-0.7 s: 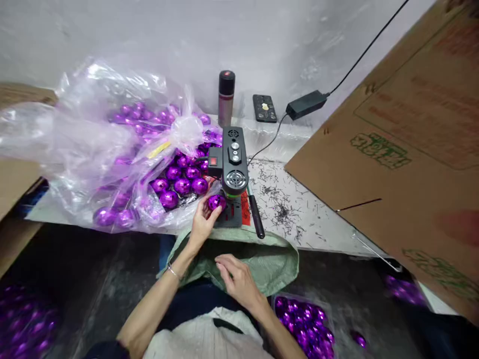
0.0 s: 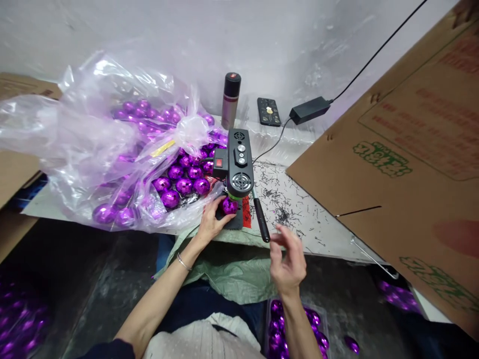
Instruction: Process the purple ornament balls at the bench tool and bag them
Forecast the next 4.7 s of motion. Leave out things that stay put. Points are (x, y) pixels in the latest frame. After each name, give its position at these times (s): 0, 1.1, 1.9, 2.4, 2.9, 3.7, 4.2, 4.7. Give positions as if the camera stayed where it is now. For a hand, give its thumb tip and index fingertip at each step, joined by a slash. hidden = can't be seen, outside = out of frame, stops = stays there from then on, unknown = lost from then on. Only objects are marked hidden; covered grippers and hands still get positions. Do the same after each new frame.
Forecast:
shiny purple ornament ball: (229, 205) (227, 204) (221, 222) (200, 261) hidden hidden hidden hidden
shiny purple ornament ball: (201, 186) (201, 186) (201, 186) (208, 183) (217, 210) (230, 206) stops
black drill press lever handle: (262, 221) (256, 226) (267, 219) (261, 224) (268, 218) (266, 222) (255, 229) (255, 227)
left hand: (234, 213)/(226, 197) (235, 214)/(227, 199) (230, 230)/(226, 213) (212, 186)/(207, 176) (219, 216)/(214, 202) (234, 213)/(227, 197) stops
right hand: (272, 244)/(279, 229) (252, 233)/(243, 235) (265, 210)/(253, 227) (257, 219)/(247, 235) (264, 206)/(251, 224) (261, 211)/(251, 228) (254, 231)/(245, 237) (255, 233)/(244, 236)

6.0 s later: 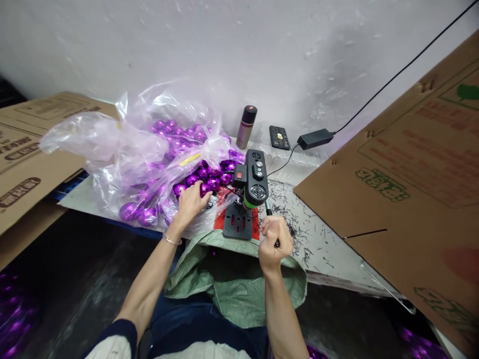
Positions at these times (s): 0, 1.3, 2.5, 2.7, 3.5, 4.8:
shiny purple ornament ball: (204, 189) (242, 215) (242, 215) (241, 215) (217, 270) hidden
shiny purple ornament ball: (190, 204) (190, 204) (190, 204) (190, 204) (198, 202) (241, 214)
black drill press lever handle: (273, 230) (272, 233) (263, 233) (263, 236) (271, 232) (280, 225)
left hand: (211, 192)/(203, 183) (246, 224)/(238, 207) (246, 224)/(239, 208) (245, 221)/(239, 206) (204, 203)/(197, 192) (244, 223)/(238, 208)
right hand: (272, 223)/(261, 237) (269, 229)/(259, 240) (262, 238)/(252, 242) (266, 234)/(255, 242) (270, 225)/(260, 239) (275, 214)/(266, 229)

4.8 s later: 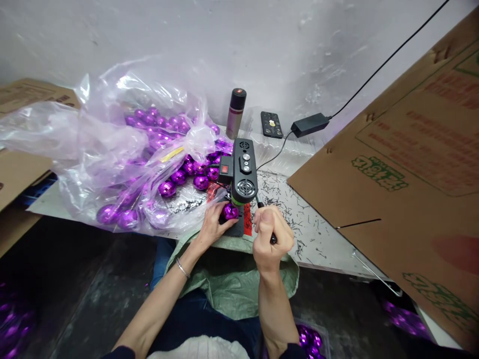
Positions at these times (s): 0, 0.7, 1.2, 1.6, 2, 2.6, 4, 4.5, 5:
shiny purple ornament ball: (231, 211) (232, 211) (230, 213) (225, 230) (216, 288) hidden hidden hidden hidden
shiny purple ornament ball: (201, 182) (201, 182) (201, 182) (201, 182) (201, 183) (223, 217) (231, 211) (231, 212) (220, 264)
black drill press lever handle: (268, 226) (256, 233) (251, 233) (266, 226) (261, 232) (268, 224) (255, 233) (253, 231) (260, 232)
left hand: (236, 219)/(228, 203) (236, 218)/(230, 204) (237, 217)/(230, 204) (229, 238)/(224, 219) (205, 186)/(199, 175) (228, 225)/(220, 208) (238, 220)/(229, 203) (237, 218)/(230, 202) (210, 236)/(205, 217)
right hand: (263, 214)/(253, 232) (253, 238)/(244, 244) (251, 239)/(240, 242) (264, 216)/(253, 233) (259, 224)/(249, 240) (265, 211)/(254, 230) (255, 239)/(244, 243) (253, 239)/(243, 244) (260, 225)/(249, 241)

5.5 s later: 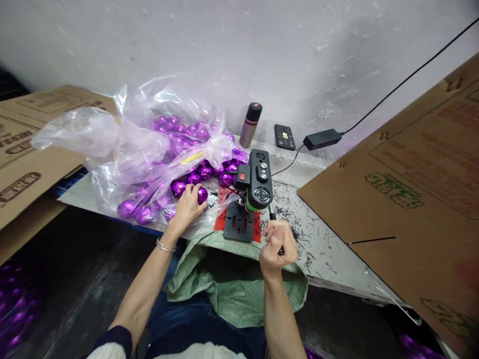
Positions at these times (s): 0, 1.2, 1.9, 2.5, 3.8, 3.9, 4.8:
shiny purple ornament ball: (201, 194) (242, 216) (243, 217) (243, 217) (243, 218) (244, 217) (216, 255)
black drill press lever handle: (278, 236) (282, 232) (273, 239) (268, 239) (265, 240) (276, 236) (273, 238)
left hand: (204, 201)/(201, 185) (246, 224)/(240, 208) (249, 226)/(242, 209) (249, 226)/(242, 211) (248, 225)/(241, 208) (247, 224)/(241, 207) (194, 193)/(186, 183)
right hand: (276, 228)/(264, 245) (277, 224)/(267, 238) (270, 236)/(259, 247) (268, 241)/(256, 248) (266, 241)/(254, 247) (273, 231)/(260, 242) (272, 231)/(261, 244)

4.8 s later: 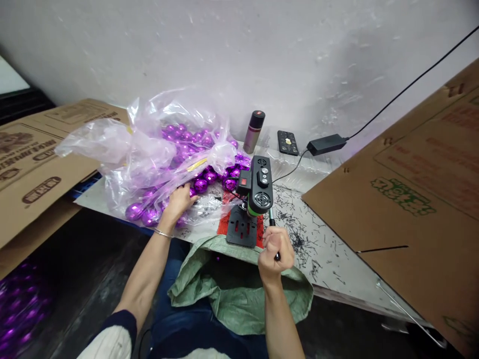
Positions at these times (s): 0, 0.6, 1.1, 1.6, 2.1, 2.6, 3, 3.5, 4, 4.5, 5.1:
shiny purple ornament ball: (188, 194) (240, 222) (245, 222) (246, 222) (247, 222) (246, 222) (247, 223) (242, 245) hidden hidden hidden
shiny purple ornament ball: (201, 184) (201, 184) (201, 184) (201, 184) (201, 184) (201, 184) (201, 184) (201, 184) (209, 186) (223, 212) (241, 217)
black drill press lever handle: (275, 242) (284, 235) (282, 237) (277, 242) (270, 244) (269, 244) (265, 245) (278, 240) (274, 243) (283, 237) (280, 239)
left hand: (199, 197)/(192, 188) (245, 229)/(237, 214) (248, 233)/(242, 215) (248, 230)/(243, 214) (250, 232)/(243, 213) (251, 232)/(243, 213) (249, 230)/(243, 214) (242, 257)/(237, 232) (218, 186)/(208, 187) (219, 207)/(222, 203) (244, 224)/(238, 210)
right hand: (273, 235)/(262, 249) (279, 223)/(268, 237) (280, 228)/(267, 243) (274, 237)/(263, 249) (269, 246)/(258, 253) (271, 249)/(257, 253) (266, 247)/(254, 252) (277, 231)/(265, 244) (273, 237)/(261, 250) (280, 225)/(270, 241) (275, 230)/(266, 244)

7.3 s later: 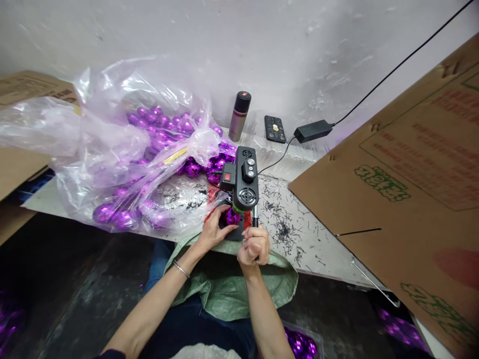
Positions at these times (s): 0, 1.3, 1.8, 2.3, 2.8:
shiny purple ornament ball: (234, 216) (208, 270) hidden hidden hidden
shiny purple ornament ball: (214, 177) hidden (203, 199) (225, 214) (231, 216)
right hand: (256, 245)/(242, 248) (260, 233)/(248, 249) (262, 229)/(251, 243) stops

